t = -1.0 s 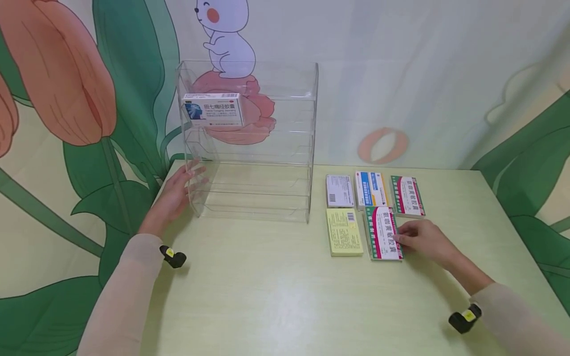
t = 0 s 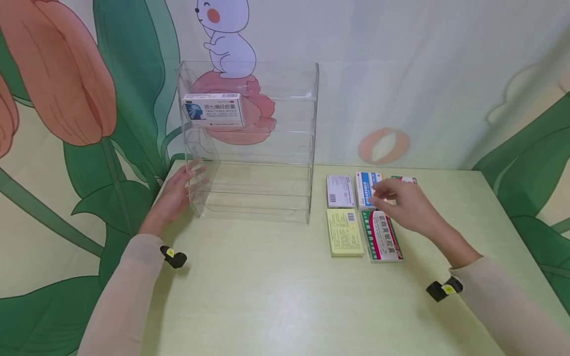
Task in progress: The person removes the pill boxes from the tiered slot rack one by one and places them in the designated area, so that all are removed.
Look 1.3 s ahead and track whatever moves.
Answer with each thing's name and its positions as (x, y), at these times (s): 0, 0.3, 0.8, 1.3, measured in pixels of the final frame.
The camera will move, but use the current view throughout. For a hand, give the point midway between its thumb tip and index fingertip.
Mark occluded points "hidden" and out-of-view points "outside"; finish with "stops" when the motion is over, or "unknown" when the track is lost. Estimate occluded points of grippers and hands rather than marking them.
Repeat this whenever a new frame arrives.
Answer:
right hand: (364, 195) (320, 167) (256, 125) (218, 114)

